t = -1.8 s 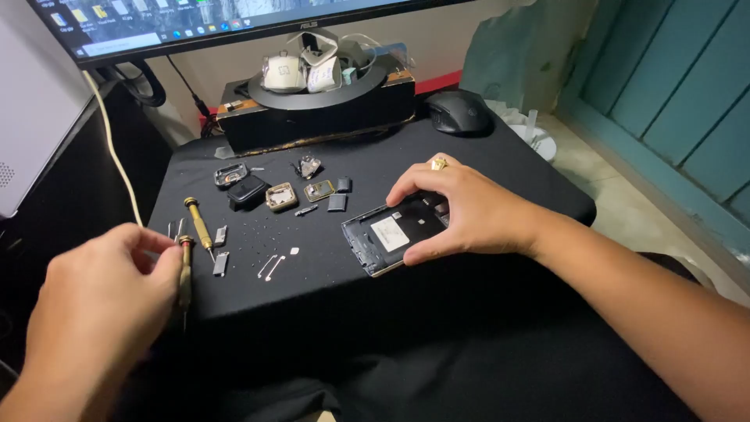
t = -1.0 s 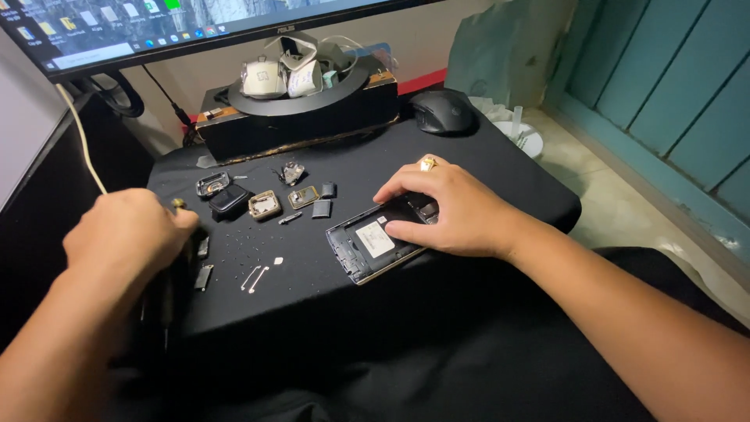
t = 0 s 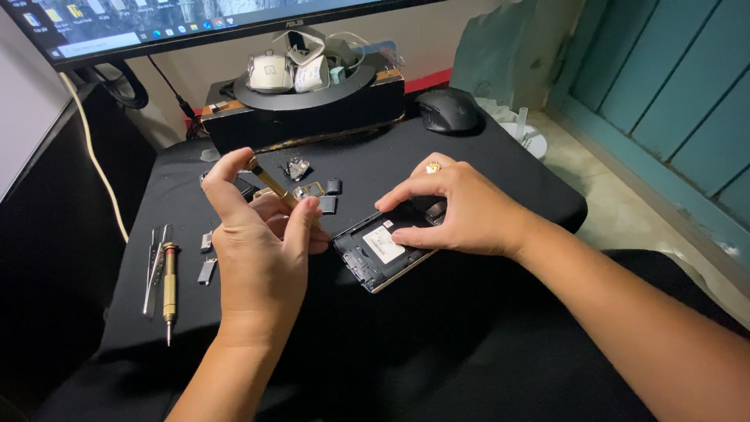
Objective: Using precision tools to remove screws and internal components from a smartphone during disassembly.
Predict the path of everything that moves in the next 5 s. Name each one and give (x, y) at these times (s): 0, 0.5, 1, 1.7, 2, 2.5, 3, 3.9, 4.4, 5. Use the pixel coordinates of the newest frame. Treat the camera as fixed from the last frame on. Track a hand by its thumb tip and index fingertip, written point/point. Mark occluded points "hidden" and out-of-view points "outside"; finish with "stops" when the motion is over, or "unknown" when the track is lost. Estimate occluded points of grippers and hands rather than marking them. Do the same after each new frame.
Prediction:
gold precision screwdriver with dark collar: (279, 191) (300, 186) (285, 190) (285, 192) (308, 191) (314, 193) (306, 191) (306, 198) (272, 193) (286, 198)
left hand: (310, 200)/(257, 162) (320, 203)/(282, 149) (308, 201)/(261, 159) (306, 199)/(263, 161) (319, 208)/(290, 148) (321, 215)/(295, 150) (313, 212)/(288, 152) (324, 220)/(280, 150) (303, 207)/(288, 181) (311, 211)/(299, 196)
right hand: (395, 241)/(378, 212) (394, 240)/(378, 212) (394, 240)/(378, 212) (394, 240)/(378, 212) (394, 240)/(376, 212) (393, 241)/(377, 211) (393, 239)/(378, 213) (394, 197)/(386, 201) (397, 210)/(387, 201) (398, 210)/(386, 200)

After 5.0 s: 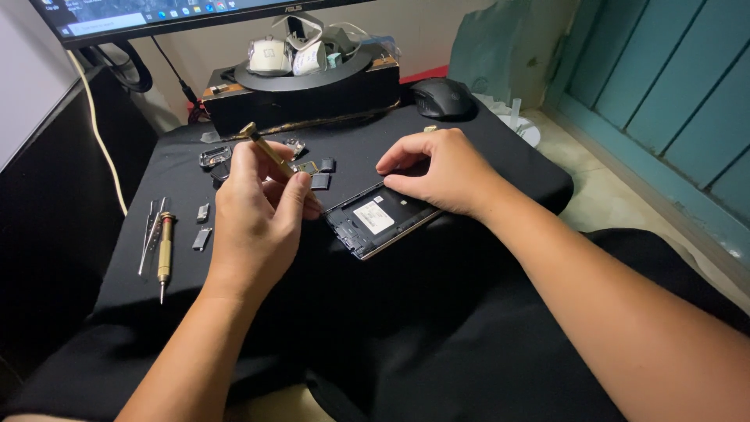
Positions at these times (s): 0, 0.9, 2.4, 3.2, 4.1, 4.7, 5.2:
gold precision screwdriver with dark collar: (279, 162) (246, 159) (325, 150) (340, 148) (330, 150) (321, 149) (254, 147)
left hand: (303, 175)/(292, 161) (265, 163)/(254, 156) (333, 170)/(323, 98) (339, 167)/(345, 92) (339, 178)/(329, 99) (335, 173)/(307, 90) (279, 169)/(257, 146)

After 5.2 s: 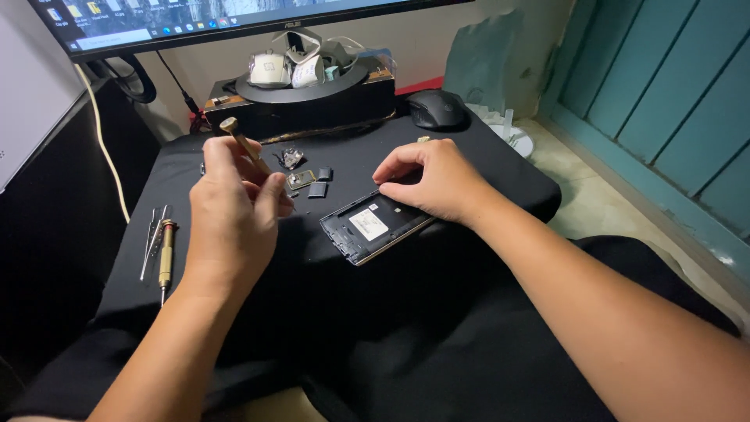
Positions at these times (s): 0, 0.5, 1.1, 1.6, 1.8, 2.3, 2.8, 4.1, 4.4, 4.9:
gold precision screwdriver with dark collar: (253, 157) (229, 151) (301, 179) (334, 172) (331, 167) (329, 170) (326, 169) (250, 164) (236, 169) (290, 185)
left hand: (277, 178)/(256, 157) (255, 164)/(231, 145) (321, 197)/(283, 132) (343, 199)/(340, 124) (334, 190)/(335, 117) (335, 192)/(331, 121) (335, 196)/(327, 118) (272, 178)/(255, 166) (267, 181)/(241, 164) (313, 199)/(270, 138)

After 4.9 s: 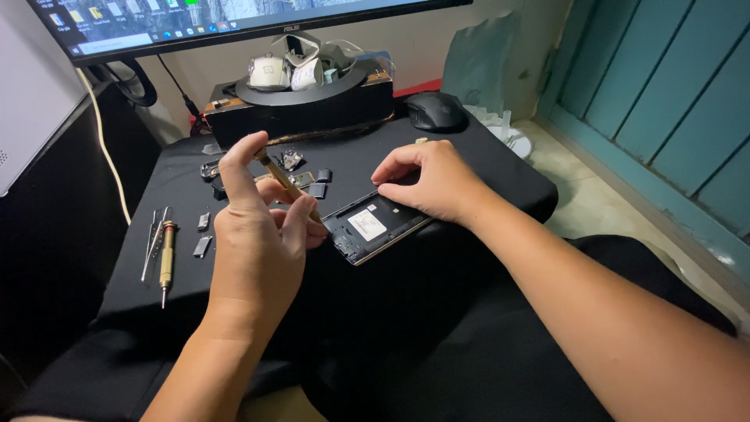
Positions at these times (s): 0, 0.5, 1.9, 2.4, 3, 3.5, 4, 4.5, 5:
gold precision screwdriver with dark collar: (288, 186) (307, 185) (316, 181) (307, 186) (266, 173) (277, 169) (267, 183) (293, 193) (312, 189)
left hand: (312, 200)/(269, 140) (317, 207)/(298, 137) (322, 199)/(315, 131) (318, 209)/(293, 133) (289, 190)/(247, 135) (294, 181)/(280, 171) (292, 197)/(248, 149) (313, 208)/(274, 149) (327, 210)/(302, 142)

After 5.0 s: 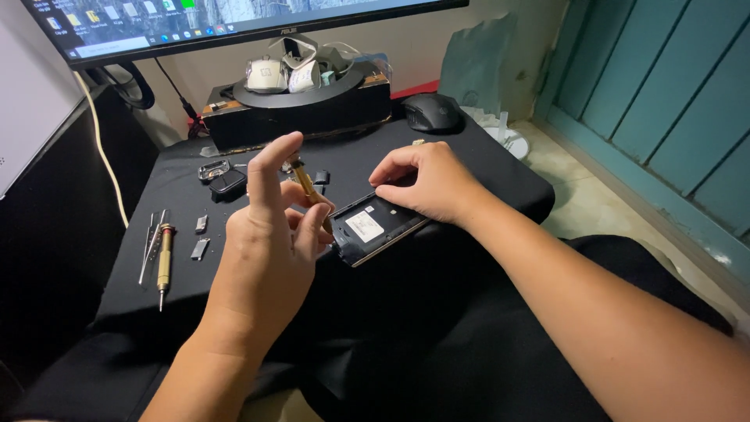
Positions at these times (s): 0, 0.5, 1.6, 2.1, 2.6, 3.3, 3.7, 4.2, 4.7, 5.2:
gold precision screwdriver with dark collar: (309, 191) (322, 189) (312, 191) (311, 190) (245, 180) (232, 173) (291, 197) (310, 204) (336, 202) (333, 199)
left hand: (324, 212)/(299, 144) (336, 211)/(323, 144) (322, 219)/(304, 139) (330, 224)/(298, 136) (268, 192)/(243, 164) (257, 176)/(235, 169) (313, 211)/(261, 148) (333, 224)/(294, 157) (349, 228)/(338, 145) (343, 228)/(332, 145)

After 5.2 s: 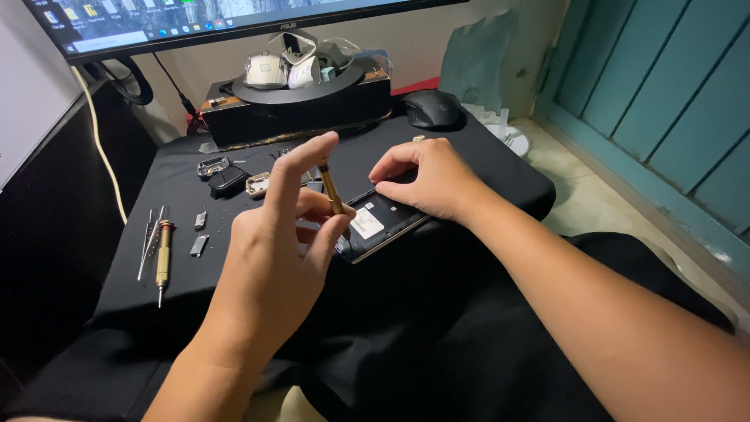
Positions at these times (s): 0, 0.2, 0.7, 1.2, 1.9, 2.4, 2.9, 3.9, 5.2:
gold precision screwdriver with dark collar: (333, 196) (327, 201) (338, 195) (331, 198) (266, 184) (253, 181) (237, 188) (330, 205) (322, 208)
left hand: (343, 225)/(332, 141) (339, 227)/(319, 144) (350, 218)/(339, 143) (337, 222)/(325, 141) (302, 206)/(237, 134) (270, 190)/(254, 180) (264, 197)/(240, 173) (335, 232)/(324, 154) (338, 235)/(310, 156)

